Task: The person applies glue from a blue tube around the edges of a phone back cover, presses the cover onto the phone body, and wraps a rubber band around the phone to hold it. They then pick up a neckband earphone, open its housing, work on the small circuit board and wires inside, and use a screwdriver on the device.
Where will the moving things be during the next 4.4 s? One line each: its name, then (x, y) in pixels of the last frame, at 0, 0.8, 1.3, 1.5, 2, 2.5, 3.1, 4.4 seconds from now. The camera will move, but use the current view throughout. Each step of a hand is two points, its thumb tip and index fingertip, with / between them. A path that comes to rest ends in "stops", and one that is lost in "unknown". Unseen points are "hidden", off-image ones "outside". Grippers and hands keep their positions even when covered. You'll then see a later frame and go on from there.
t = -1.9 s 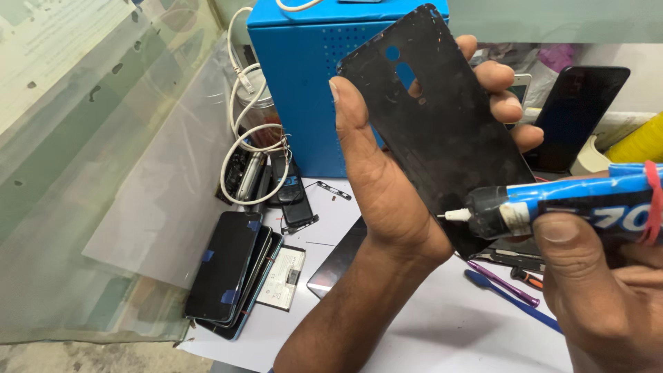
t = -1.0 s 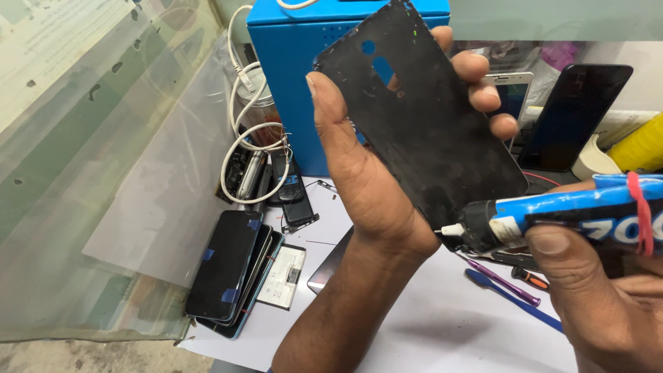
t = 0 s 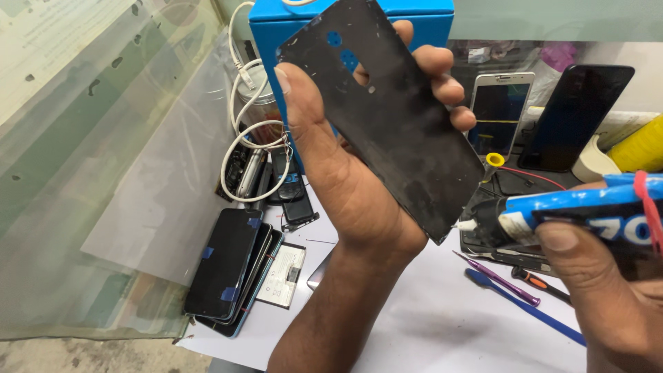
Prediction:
black phone back cover: (383, 119) (376, 123) (382, 125) (381, 126) (382, 126) (386, 129) (428, 166) (456, 179)
blue glue tube: (570, 216) (591, 189) (598, 195) (601, 187) (602, 195) (610, 179) (611, 213) (607, 214)
left hand: (285, 99)/(401, 76) (271, 105)/(389, 71) (277, 107)/(398, 76) (273, 106)/(398, 79) (275, 109)/(399, 80) (283, 99)/(407, 80) (357, 54)/(437, 42) (449, 58)/(544, 96)
right hand: (548, 224)/(582, 196) (569, 190)/(586, 172) (571, 194)/(582, 180) (576, 187)/(592, 177) (575, 200)/(582, 185) (589, 172)/(593, 168) (601, 217)/(605, 191) (584, 218)/(584, 211)

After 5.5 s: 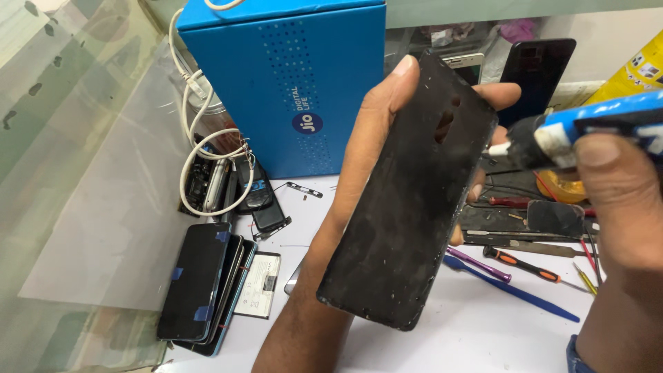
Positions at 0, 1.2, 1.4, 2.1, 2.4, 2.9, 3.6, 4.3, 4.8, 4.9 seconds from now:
black phone back cover: (408, 193) (409, 191) (404, 183) (400, 172) (399, 169) (425, 179) (450, 196) (465, 212) (469, 214) (474, 219)
blue glue tube: (599, 131) (584, 174) (560, 197) (527, 255) (518, 255) (543, 216) (535, 205) (570, 181) (586, 165) (601, 147)
left hand: (398, 66)/(507, 91) (400, 71)/(503, 94) (389, 62)/(496, 88) (367, 64)/(473, 76) (365, 62)/(470, 70) (403, 75)/(499, 77) (428, 101)/(520, 115) (449, 110)/(547, 133) (449, 102)/(554, 143) (454, 107)/(574, 153)
right hand: (581, 137)/(582, 100) (565, 184)/(574, 163) (535, 208)/(550, 191) (488, 247)/(507, 230) (481, 253)/(503, 229) (501, 214)/(496, 199) (504, 203)/(518, 195) (536, 173)/(542, 165) (556, 160)/(563, 158) (572, 155)/(577, 144)

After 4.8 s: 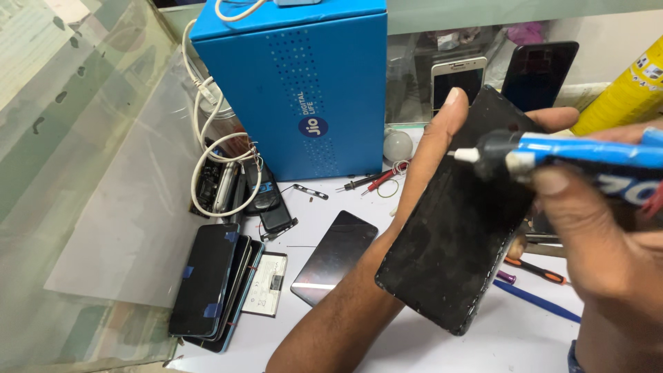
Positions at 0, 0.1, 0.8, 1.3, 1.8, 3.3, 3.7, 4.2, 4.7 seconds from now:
black phone back cover: (466, 212) (469, 216) (481, 221) (486, 224) (489, 223) (470, 209) (457, 203) (470, 210) (426, 194)
blue glue tube: (575, 164) (588, 146) (629, 122) (654, 121) outside outside outside outside (654, 131)
left hand: (446, 105)/(547, 143) (449, 109)/(564, 152) (466, 108)/(562, 153) (475, 112)/(572, 161) (482, 107)/(584, 165) (483, 89)/(569, 150) (465, 83)/(552, 149) (505, 82)/(578, 152) (431, 73)/(542, 101)
right hand: (546, 159)/(553, 157) (560, 154)/(567, 143) (602, 122)/(590, 114) (619, 128)/(625, 116) (634, 110)/(620, 100) (648, 120)/(642, 105) (642, 124)/(651, 109) (650, 127)/(653, 103) (624, 146)/(633, 123)

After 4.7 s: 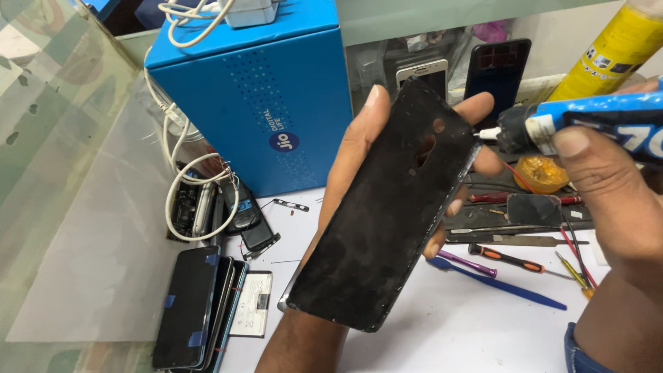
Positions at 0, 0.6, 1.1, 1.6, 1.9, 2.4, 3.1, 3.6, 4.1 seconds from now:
black phone back cover: (383, 207) (394, 209) (384, 201) (375, 202) (352, 248) (362, 256) (366, 256) stops
blue glue tube: (590, 126) (591, 124) (575, 141) (511, 150) (451, 229) (455, 226) (438, 246) (414, 287) (399, 318)
left hand: (372, 90)/(483, 108) (387, 92)/(490, 102) (377, 85)/(480, 96) (351, 126)/(425, 125) (333, 198)/(387, 200) (341, 209)/(397, 214) (345, 211)/(397, 214) (341, 207)/(393, 210) (335, 210)/(386, 207)
right hand: (564, 143)/(573, 120) (557, 135)/(566, 110) (536, 152)/(553, 132) (493, 166)/(511, 152) (441, 232)/(447, 219) (443, 234)/(457, 227) (428, 251)/(447, 242) (402, 290)/(414, 276) (387, 324)/(398, 304)

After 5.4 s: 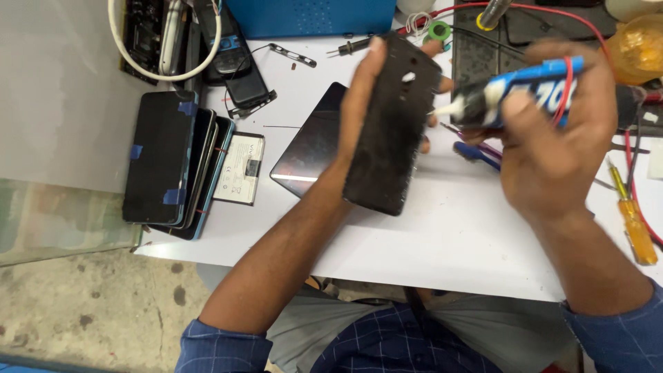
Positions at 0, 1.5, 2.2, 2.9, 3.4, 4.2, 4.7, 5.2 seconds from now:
black phone back cover: (392, 125) (416, 168) stops
blue glue tube: (518, 95) (560, 64) (547, 79) stops
small white glue cap: hidden hidden hidden (444, 44) (453, 51) stops
left hand: (373, 43)/(437, 45) (413, 89)/(397, 80) (421, 95)/(397, 90) (443, 46)/(452, 31) (461, 55)/(466, 42) (463, 61)/(467, 47) stops
right hand: (517, 99)/(527, 69) (593, 44)/(584, 39) (574, 54)/(560, 56) (549, 71)/(558, 51) (544, 71)/(564, 43) stops

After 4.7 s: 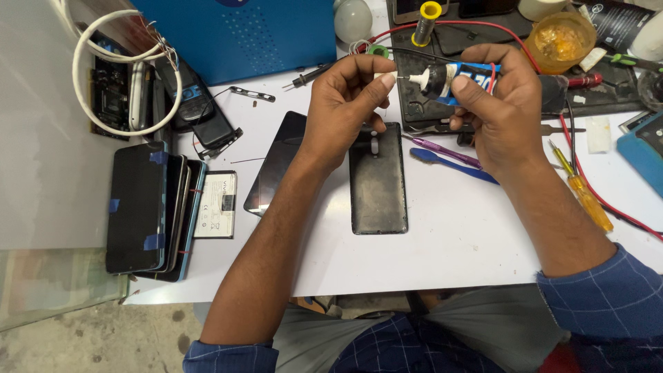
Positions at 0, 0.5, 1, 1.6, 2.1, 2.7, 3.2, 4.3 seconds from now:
blue glue tube: (461, 83) (461, 83) (462, 84) (462, 83) (450, 90) (446, 95) (445, 95) (488, 81)
small white glue cap: (383, 77) (383, 77) (385, 79) (384, 79) (397, 86) (397, 88) (401, 91) (448, 87)
phone body with glossy dark screen: (277, 165) (277, 165) (277, 165) (277, 165) (277, 165) (277, 165) (277, 165) (295, 178)
left hand: (389, 80)/(393, 70) (390, 78)/(392, 69) (390, 83)/(394, 71) (391, 82)/(394, 76) (400, 95)/(403, 79) (400, 84)/(394, 104) (401, 89)/(395, 105) (319, 184)/(274, 162)
right hand: (456, 78)/(469, 55) (457, 78)/(471, 56) (456, 78)/(469, 56) (458, 79)/(472, 57) (445, 88)/(458, 70) (441, 88)/(456, 73) (443, 90)/(453, 77) (398, 195)/(420, 190)

